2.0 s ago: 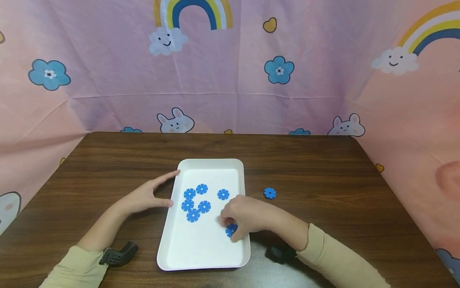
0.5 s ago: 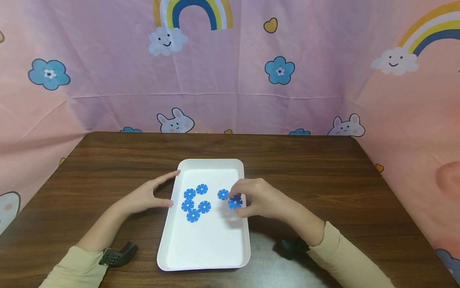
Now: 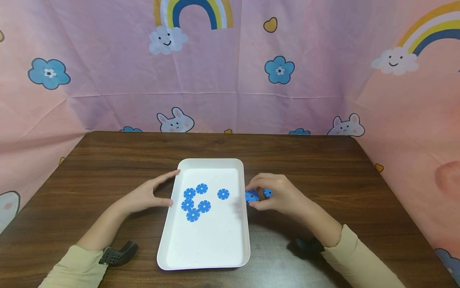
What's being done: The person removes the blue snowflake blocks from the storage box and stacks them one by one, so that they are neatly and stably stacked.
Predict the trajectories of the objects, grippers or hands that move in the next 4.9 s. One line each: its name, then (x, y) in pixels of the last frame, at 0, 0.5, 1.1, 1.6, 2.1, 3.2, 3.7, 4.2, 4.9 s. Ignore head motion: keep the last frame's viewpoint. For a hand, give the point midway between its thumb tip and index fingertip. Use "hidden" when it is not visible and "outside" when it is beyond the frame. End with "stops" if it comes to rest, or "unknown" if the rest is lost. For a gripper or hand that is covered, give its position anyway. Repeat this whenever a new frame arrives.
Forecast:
blue snowflake block: (252, 197) (269, 193) (270, 190) (270, 192) (270, 192) (270, 193) (270, 193) (270, 193) hidden
right hand: (241, 198) (258, 194) (261, 191) (259, 192) (260, 193) (259, 194) (260, 184) (247, 179) (222, 188)

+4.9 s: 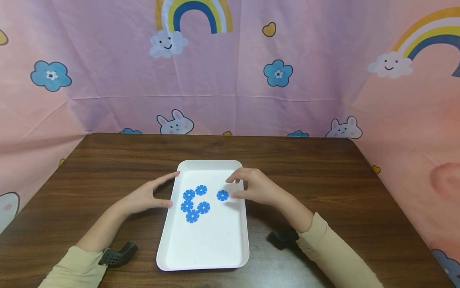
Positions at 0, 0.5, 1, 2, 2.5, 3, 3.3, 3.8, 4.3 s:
blue snowflake block: (223, 195) (223, 195) (223, 195) (224, 197) (221, 193) (229, 186) (237, 185) (251, 189) (264, 189)
right hand: (222, 189) (214, 194) (213, 196) (214, 199) (212, 195) (220, 187) (228, 186) (243, 189) (255, 189)

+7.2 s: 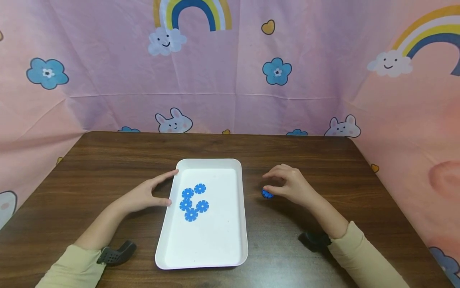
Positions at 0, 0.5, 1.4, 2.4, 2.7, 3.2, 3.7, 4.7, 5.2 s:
blue snowflake block: (203, 206) (203, 206) (203, 206) (202, 207) (202, 207) (204, 208) (205, 205) (219, 199) (237, 196)
right hand: (256, 183) (238, 185) (201, 201) (192, 209) (192, 210) (194, 210) (193, 206) (209, 200) (227, 198)

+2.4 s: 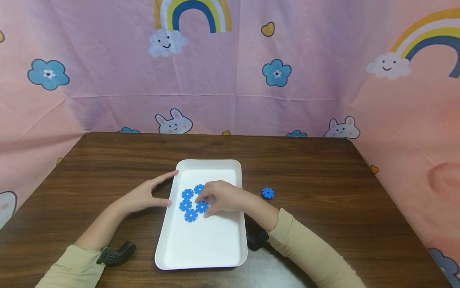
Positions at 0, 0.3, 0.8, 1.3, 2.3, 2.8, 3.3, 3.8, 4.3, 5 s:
blue snowflake block: (202, 207) (202, 208) (204, 209) (204, 205) (218, 199) (237, 196) (255, 193) (267, 190) stops
right hand: (192, 210) (192, 210) (193, 211) (193, 206) (209, 201) (227, 198) (245, 194) (256, 192) stops

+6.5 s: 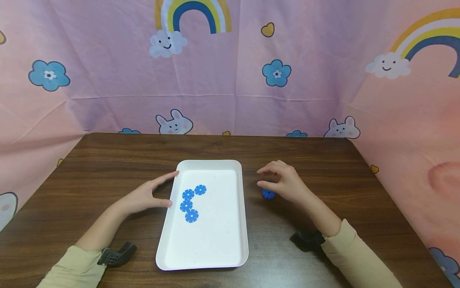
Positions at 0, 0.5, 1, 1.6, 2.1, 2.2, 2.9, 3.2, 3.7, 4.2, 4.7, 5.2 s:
blue snowflake block: (191, 216) (191, 216) (191, 216) (191, 216) (192, 216) (192, 216) (197, 217) (197, 217) (198, 214) (205, 206) (220, 196) (237, 189)
right hand: (250, 179) (224, 188) (200, 208) (184, 216) (183, 219) (184, 219) (188, 220) (188, 220) (189, 216) (195, 209) (211, 198) (228, 191)

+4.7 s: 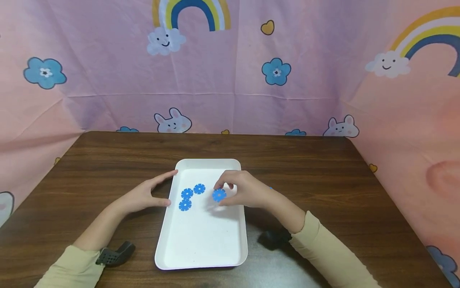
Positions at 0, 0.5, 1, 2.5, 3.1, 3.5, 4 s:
blue snowflake block: (219, 195) (237, 189) (258, 187) (268, 191) stops
right hand: (210, 198) (227, 191) (248, 189) (260, 193) (259, 193) (259, 193) (260, 184)

